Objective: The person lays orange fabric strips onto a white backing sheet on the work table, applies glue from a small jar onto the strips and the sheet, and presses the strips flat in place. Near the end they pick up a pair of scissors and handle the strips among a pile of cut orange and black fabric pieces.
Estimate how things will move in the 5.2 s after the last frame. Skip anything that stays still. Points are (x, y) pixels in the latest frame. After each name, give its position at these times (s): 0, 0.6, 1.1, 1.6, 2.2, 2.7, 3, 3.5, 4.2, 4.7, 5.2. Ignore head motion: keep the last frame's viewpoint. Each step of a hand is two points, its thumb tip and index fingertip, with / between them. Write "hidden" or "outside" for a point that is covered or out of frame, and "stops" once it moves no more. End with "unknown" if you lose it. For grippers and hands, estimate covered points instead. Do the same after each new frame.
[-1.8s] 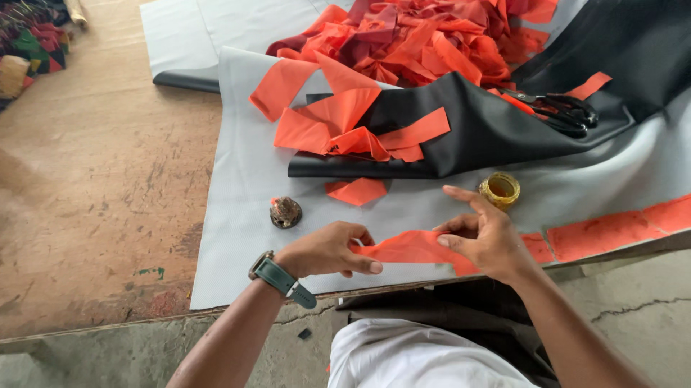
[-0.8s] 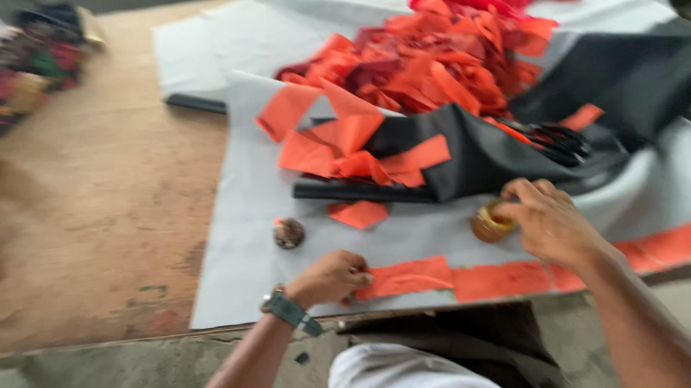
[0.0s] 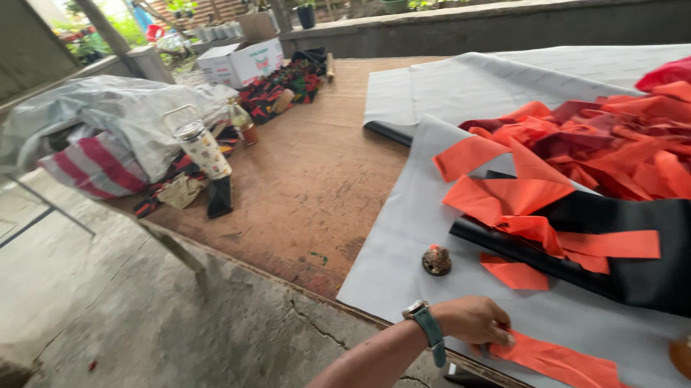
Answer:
orange fabric strip: (556, 361) (547, 351) (547, 361) (534, 351) (500, 293) (501, 293) (504, 294) (595, 307) (549, 344) (543, 324) (539, 320)
left hand: (513, 342)/(503, 344) (511, 335)/(499, 339) (504, 341)/(496, 342) (496, 333)/(487, 334) (465, 293)/(462, 300) (464, 301)/(457, 306) (468, 308)/(460, 313) (595, 302)/(576, 303) (509, 320)/(495, 326) (505, 305)/(493, 312) (500, 304)/(488, 313)

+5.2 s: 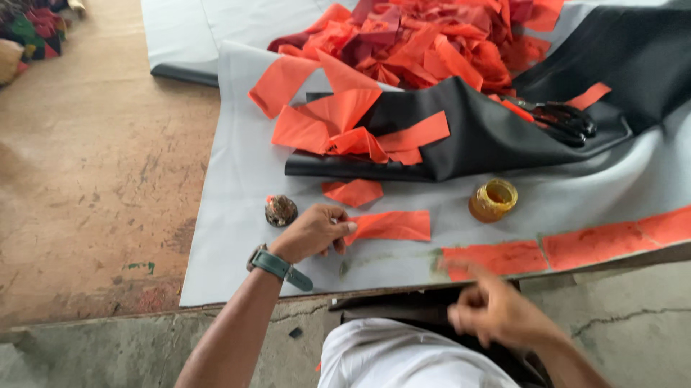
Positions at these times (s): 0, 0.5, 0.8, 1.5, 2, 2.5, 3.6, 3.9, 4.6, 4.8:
orange fabric strip: (389, 225) (387, 228) (385, 230) (381, 231) (390, 230) (433, 227) (390, 238) stops
left hand: (355, 226)/(348, 238) (354, 228)/(347, 233) (354, 228)/(346, 235) (349, 228)/(342, 234) (367, 224)/(358, 228) (395, 222)/(384, 229) (356, 240)/(349, 244) stops
right hand: (447, 332)/(433, 269) (427, 338)/(409, 265) (414, 339)/(388, 270) (393, 322)/(355, 275) (527, 214)/(497, 195) (547, 233)/(515, 203) (412, 349)/(393, 279) (400, 344)/(374, 282) (385, 328)/(361, 294) (482, 256)/(470, 221)

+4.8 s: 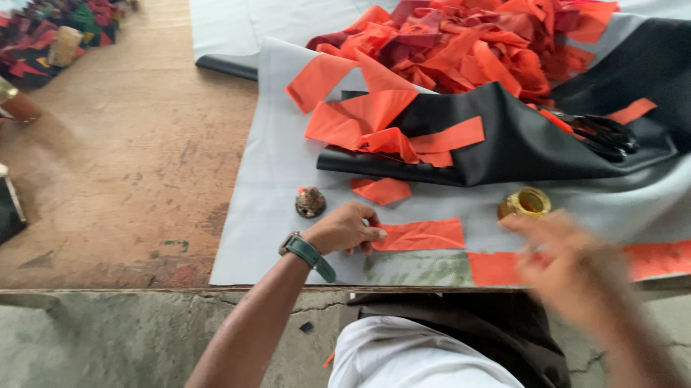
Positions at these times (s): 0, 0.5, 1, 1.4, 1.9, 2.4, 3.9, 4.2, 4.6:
right hand: (514, 260)/(504, 225) (564, 231)/(531, 204) (574, 229)/(539, 197) (565, 281)/(540, 222) (424, 336)/(411, 265) (400, 327)/(369, 260) (533, 246)/(539, 229) (553, 219)/(550, 209) (545, 226)/(541, 219)

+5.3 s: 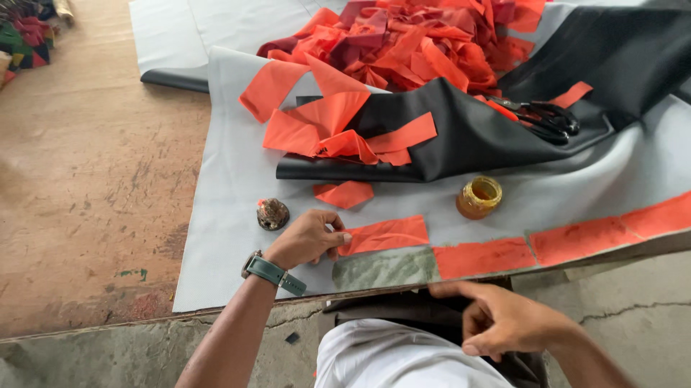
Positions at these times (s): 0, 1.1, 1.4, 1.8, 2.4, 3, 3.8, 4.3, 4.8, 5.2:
orange fabric strip: (382, 235) (377, 228) (378, 228) (380, 229) (380, 228) (387, 231) (399, 253) (387, 268) stops
left hand: (350, 236)/(341, 241) (342, 229)/(336, 234) (343, 231)/(336, 238) (347, 234)/(340, 240) (345, 235)/(339, 241) (350, 228)/(346, 223) (355, 255)/(342, 239) (350, 268)/(333, 250) (350, 270)/(331, 249) (325, 259)/(318, 250)
right hand: (461, 336)/(431, 273) (369, 342)/(345, 283) (399, 337)/(371, 276) (423, 329)/(397, 273) (449, 321)/(418, 274) (414, 262)/(414, 189) (441, 251)/(438, 210) (425, 265)/(431, 227) stops

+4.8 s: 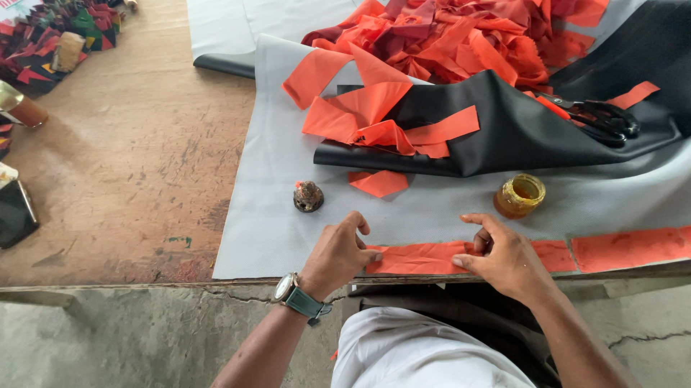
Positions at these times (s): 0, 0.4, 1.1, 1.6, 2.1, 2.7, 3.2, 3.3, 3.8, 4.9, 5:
orange fabric strip: (418, 259) (415, 257) (396, 263) stops
small glass jar of amber glue: (518, 196) (518, 196) (518, 196) (389, 239) (402, 259) (464, 264) (467, 231) (446, 239) (491, 229) (380, 263) (415, 254)
left hand: (381, 254)/(363, 233) (357, 241)/(351, 232) (371, 261)/(371, 256) (367, 270)/(369, 267) (366, 269)/(369, 268) (360, 271)/(361, 272) (355, 270)/(355, 271) (354, 270)/(355, 271) (361, 268)/(361, 267) (343, 264)/(347, 245) (341, 263)/(345, 242)
right hand: (456, 260)/(465, 220) (455, 261)/(466, 219) (511, 218)/(578, 151) (396, 263)/(400, 191) (411, 279)/(417, 203) (442, 283)/(457, 209) (448, 258)/(474, 189) (443, 260)/(461, 197) (471, 260)/(491, 192) (389, 288)/(379, 208) (394, 284)/(387, 201)

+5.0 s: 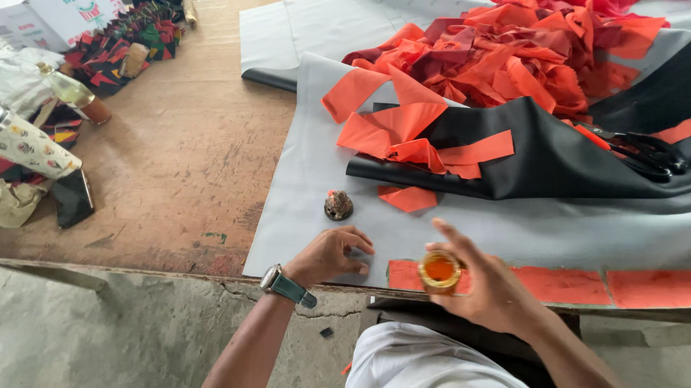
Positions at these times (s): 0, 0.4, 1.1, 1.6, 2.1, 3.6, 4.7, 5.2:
small glass jar of amber glue: (439, 273) (410, 259) (431, 281) (387, 249) (387, 258) (495, 238) (401, 272) (448, 260)
left hand: (364, 275)/(370, 254) (363, 269)/(367, 247) (386, 237)/(389, 231) (376, 216)/(382, 213) (374, 217)/(381, 211) (382, 246)/(385, 223) stops
right hand: (417, 300)/(416, 217) (410, 284)/(411, 210) (423, 305)/(431, 227) (385, 271)/(383, 214) (390, 280)/(382, 219) (486, 268)/(508, 196) (401, 297)/(394, 238) (439, 303)/(435, 234)

